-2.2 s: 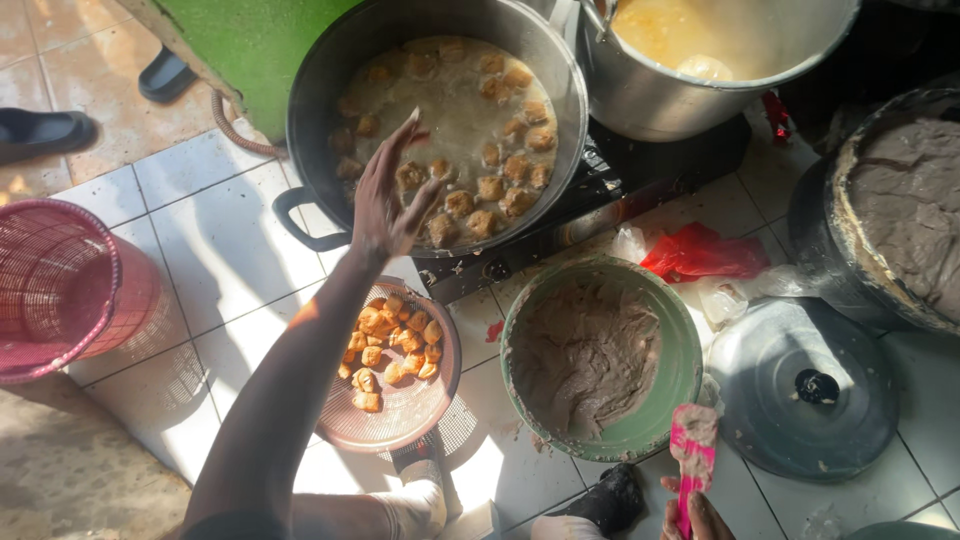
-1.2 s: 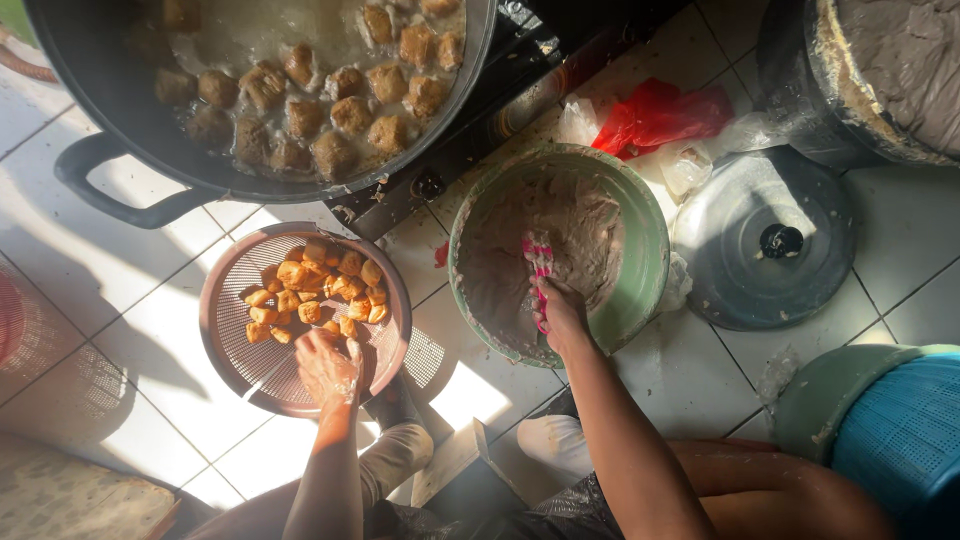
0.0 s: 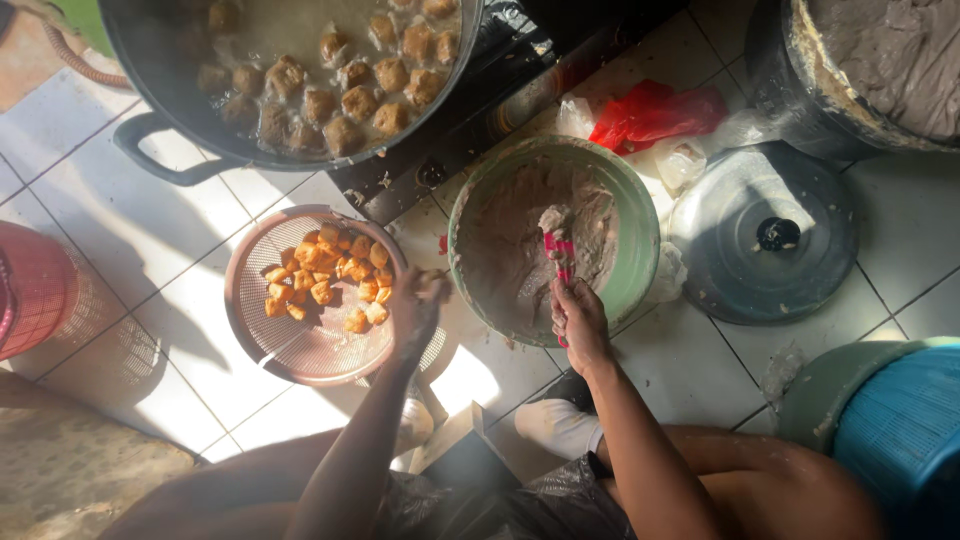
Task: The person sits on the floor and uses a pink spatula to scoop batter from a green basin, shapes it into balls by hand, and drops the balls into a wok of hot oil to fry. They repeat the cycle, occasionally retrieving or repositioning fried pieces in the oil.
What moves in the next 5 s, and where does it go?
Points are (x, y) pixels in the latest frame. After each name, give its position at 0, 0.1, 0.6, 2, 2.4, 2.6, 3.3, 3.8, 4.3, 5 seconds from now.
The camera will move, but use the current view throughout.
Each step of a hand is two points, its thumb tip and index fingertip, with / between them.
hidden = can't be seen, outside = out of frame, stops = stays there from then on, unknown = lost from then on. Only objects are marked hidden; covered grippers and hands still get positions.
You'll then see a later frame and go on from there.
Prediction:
pink spatula: (561, 267) (561, 274) (575, 287) (598, 270) (542, 294) (539, 315) (562, 314) (572, 315) (557, 328) (565, 298)
fried tofu piece: (427, 280) (500, 293) (533, 321) (528, 268) (488, 281) (480, 278) (518, 281) (525, 293) (518, 267) (502, 279)
left hand: (440, 281)/(438, 281) (499, 286)/(504, 289) (542, 318)/(541, 311) (517, 293)/(515, 244) (475, 302)/(479, 261) (460, 293)/(466, 261) (514, 310)/(510, 257) (526, 328)/(519, 261) (521, 303)/(496, 252) (519, 315)/(486, 259)
right hand: (556, 282)/(557, 293) (541, 310)/(552, 305) (558, 322)/(565, 316) (617, 306)/(613, 295) (569, 316)/(569, 308) (561, 327)/(561, 322) (579, 331)/(571, 314) (587, 345)/(569, 334) (572, 351)/(538, 358) (600, 338)/(580, 318)

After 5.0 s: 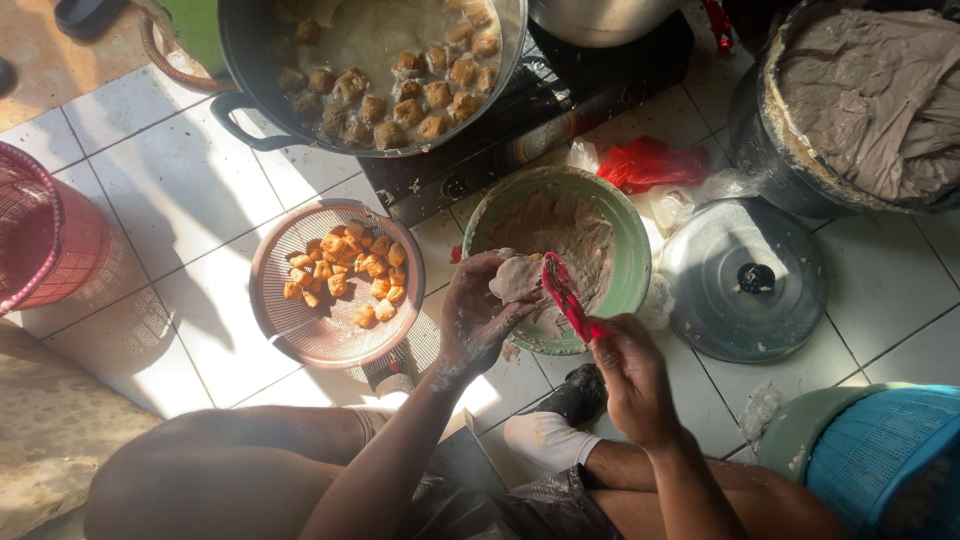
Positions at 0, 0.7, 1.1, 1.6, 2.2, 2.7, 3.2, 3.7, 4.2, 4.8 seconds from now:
pink spatula: (570, 303) (620, 343) (633, 369) (596, 335) (579, 337) (592, 314) (569, 311) (563, 276) (568, 259) (593, 297)
fried tofu piece: (518, 279) (436, 174) hidden hidden hidden hidden hidden hidden hidden hidden
fried tofu piece: (365, 316) (365, 316) (365, 316) (365, 316) (365, 316) (375, 332) (369, 337) (370, 352) (368, 341) (581, 316)
left hand: (530, 311)/(505, 261) (449, 194)/(432, 148) (395, 110)/(358, 49) (329, 267)/(309, 260) (375, 355)/(355, 344) (370, 357)/(366, 346) (371, 353)/(362, 352) (359, 369)/(346, 365) (352, 348)/(344, 346) (554, 331)/(556, 329)
right hand: (599, 339)/(582, 322) (625, 366)/(604, 359) (635, 389)/(616, 382) (595, 338)/(591, 335) (582, 330)/(580, 326) (590, 315)/(587, 308) (565, 314)/(562, 311) (559, 278)/(555, 274) (567, 271)/(563, 265) (570, 326)/(580, 309)

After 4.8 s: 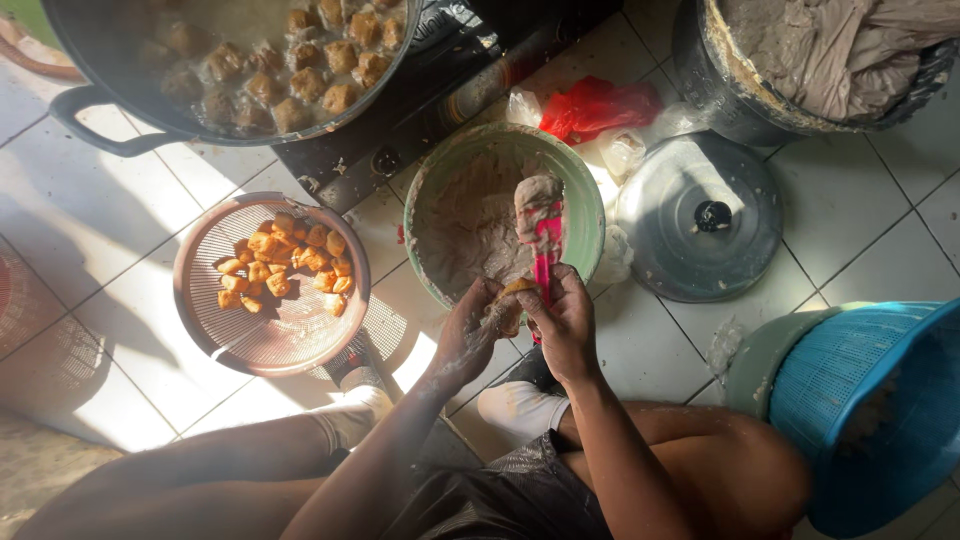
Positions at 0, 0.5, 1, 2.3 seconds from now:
pink spatula: (543, 258) (539, 271) (558, 287) (558, 277)
fried tofu piece: (516, 291) (472, 251) (505, 285) (477, 263)
left hand: (507, 299)/(510, 296) (483, 243)/(469, 258) (495, 270)/(522, 245) (498, 280)/(452, 182)
right hand: (522, 292)/(532, 272) (550, 300)/(526, 297) (564, 309)/(558, 296) (568, 308)/(565, 289)

